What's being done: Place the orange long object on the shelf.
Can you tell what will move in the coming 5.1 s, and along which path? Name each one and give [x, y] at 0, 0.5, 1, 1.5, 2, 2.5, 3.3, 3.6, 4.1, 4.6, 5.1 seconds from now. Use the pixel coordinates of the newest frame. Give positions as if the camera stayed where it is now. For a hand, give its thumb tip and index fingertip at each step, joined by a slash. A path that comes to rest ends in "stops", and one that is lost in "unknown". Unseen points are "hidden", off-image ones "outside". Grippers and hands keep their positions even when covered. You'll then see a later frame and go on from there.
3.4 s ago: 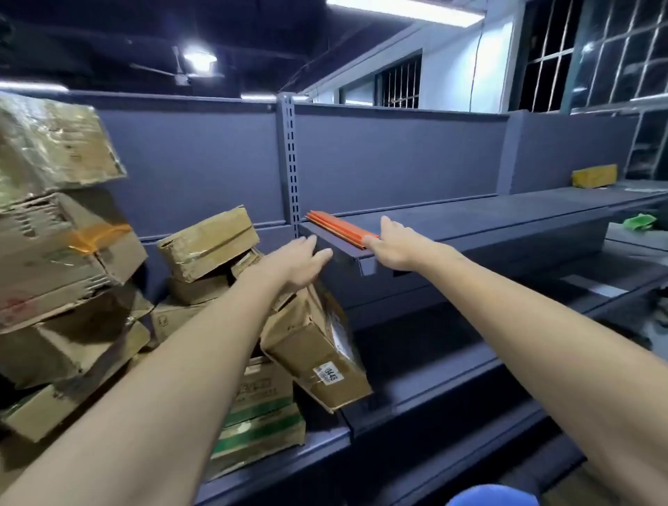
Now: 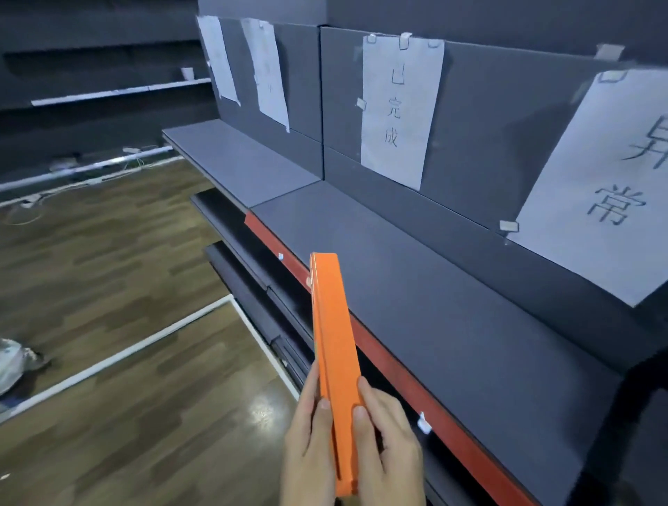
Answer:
plain orange strip: hidden hidden hidden [380, 265] [361, 243] stops
plain orange strip: hidden hidden hidden [303, 249] [235, 230] [256, 199] [289, 198] stops
orange strip with stickers: hidden hidden hidden hidden hidden [217, 179] [183, 163] [168, 157] [177, 142] [205, 139] [212, 139]

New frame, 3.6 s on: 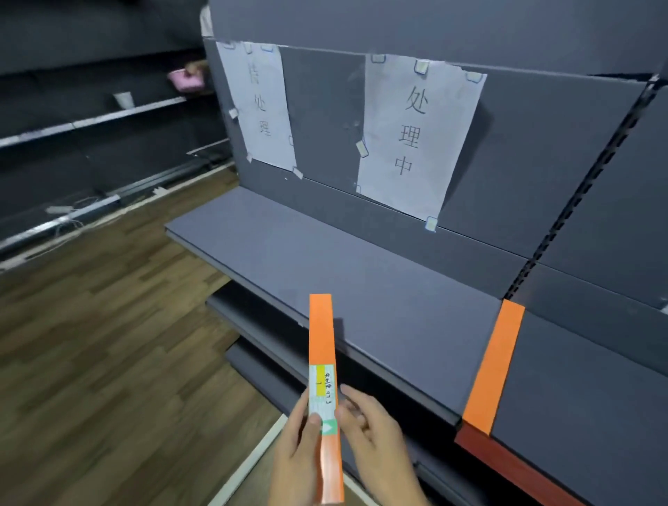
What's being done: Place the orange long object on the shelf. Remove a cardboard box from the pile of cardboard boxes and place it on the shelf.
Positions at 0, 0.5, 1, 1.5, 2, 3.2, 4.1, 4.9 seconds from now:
orange strip with stickers: [324, 391] [273, 304] [280, 261] [282, 253] stops
left hand: [325, 418]/[326, 390] [261, 322]/[278, 303] [263, 262]/[276, 262] [263, 251]/[272, 250] [280, 231]/[286, 229] unknown
right hand: [337, 413]/[331, 390] [277, 324]/[271, 305] [272, 268]/[275, 263] [277, 258]/[280, 261] [294, 237]/[310, 250] unknown

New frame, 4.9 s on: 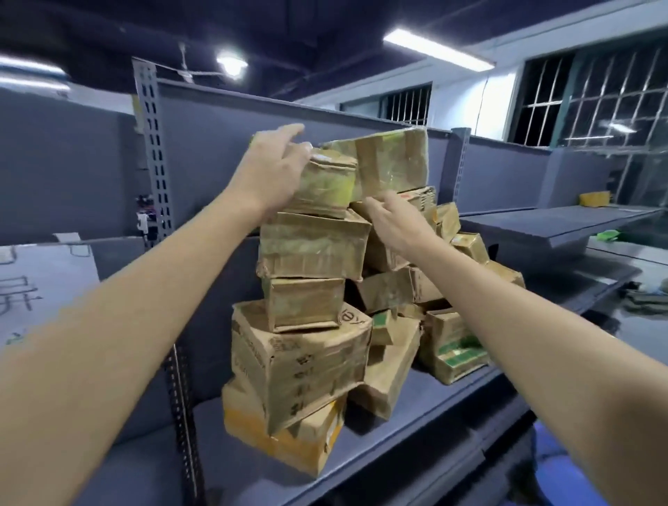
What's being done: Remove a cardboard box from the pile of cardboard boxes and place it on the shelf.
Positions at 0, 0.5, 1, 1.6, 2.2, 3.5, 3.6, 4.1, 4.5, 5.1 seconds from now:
small cardboard box with white label and blue sticker: [316, 183] [303, 183] [295, 179] [277, 149] [204, 234] outside outside hidden hidden hidden
left hand: [304, 147]/[301, 131] [295, 141]/[296, 145] [291, 132]/[291, 140] [275, 85]/[274, 99] [236, 207]/[232, 213] outside outside unknown
right hand: [368, 200]/[367, 210] [345, 150]/[338, 145] [340, 144]/[330, 147] [328, 114]/[325, 136] [304, 210]/[303, 217] outside outside unknown

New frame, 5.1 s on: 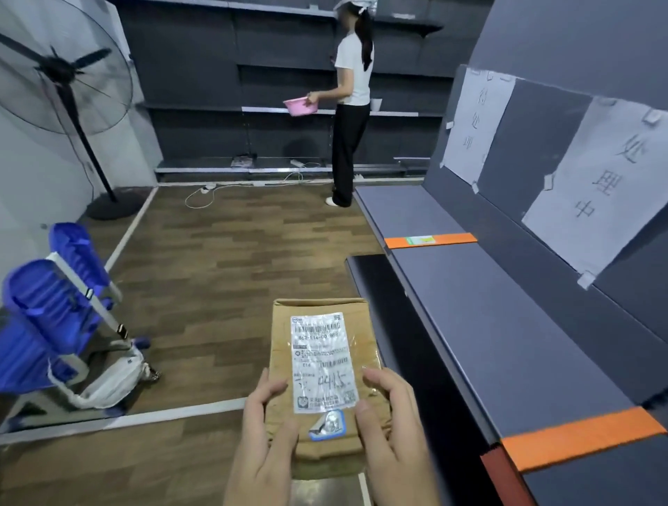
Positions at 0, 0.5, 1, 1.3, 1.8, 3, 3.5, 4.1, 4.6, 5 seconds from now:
small cardboard box with white label and blue sticker: [324, 381] [302, 227] [360, 158] [385, 163] [404, 164] hidden hidden hidden hidden hidden
left hand: [295, 434]/[298, 386] [297, 249]/[274, 236] [341, 169]/[350, 159] [368, 168]/[377, 159] [394, 167]/[402, 166] [507, 251]/[551, 258] unknown
right hand: [358, 411]/[360, 375] [311, 244]/[312, 225] [365, 174]/[373, 165] [386, 173]/[391, 171] [408, 181]/[412, 176] [503, 286]/[531, 327] unknown

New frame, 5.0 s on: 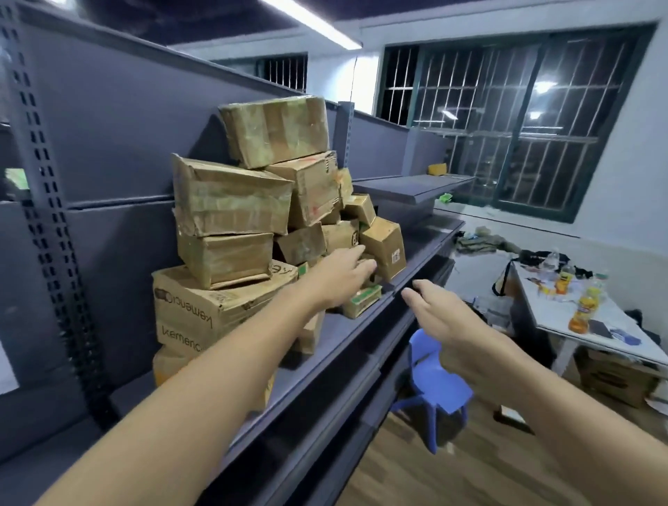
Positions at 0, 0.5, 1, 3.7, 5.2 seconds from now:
taped cardboard box with green label and red stickers: [276, 129] [276, 129] [272, 133] outside hidden
left hand: [373, 259]/[366, 254] [272, 96]/[259, 84] [248, 105]/[251, 113] outside unknown
right hand: [406, 284]/[410, 294] [338, 115]/[344, 111] [313, 88]/[306, 95] outside/[275, 484] unknown

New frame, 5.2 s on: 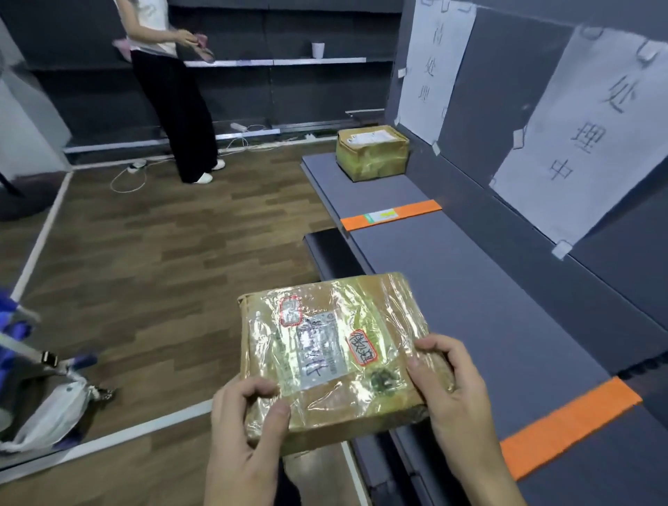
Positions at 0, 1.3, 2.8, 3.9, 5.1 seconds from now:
taped cardboard box with green label and red stickers: [334, 357] [369, 127] [366, 127] [366, 126] hidden
left hand: [286, 422]/[282, 393] [344, 165]/[354, 149] [352, 143]/[358, 140] [370, 145]/[395, 154] unknown
right hand: [408, 360]/[412, 342] [409, 147]/[413, 144] [380, 162]/[391, 157] [388, 169]/[401, 184] unknown

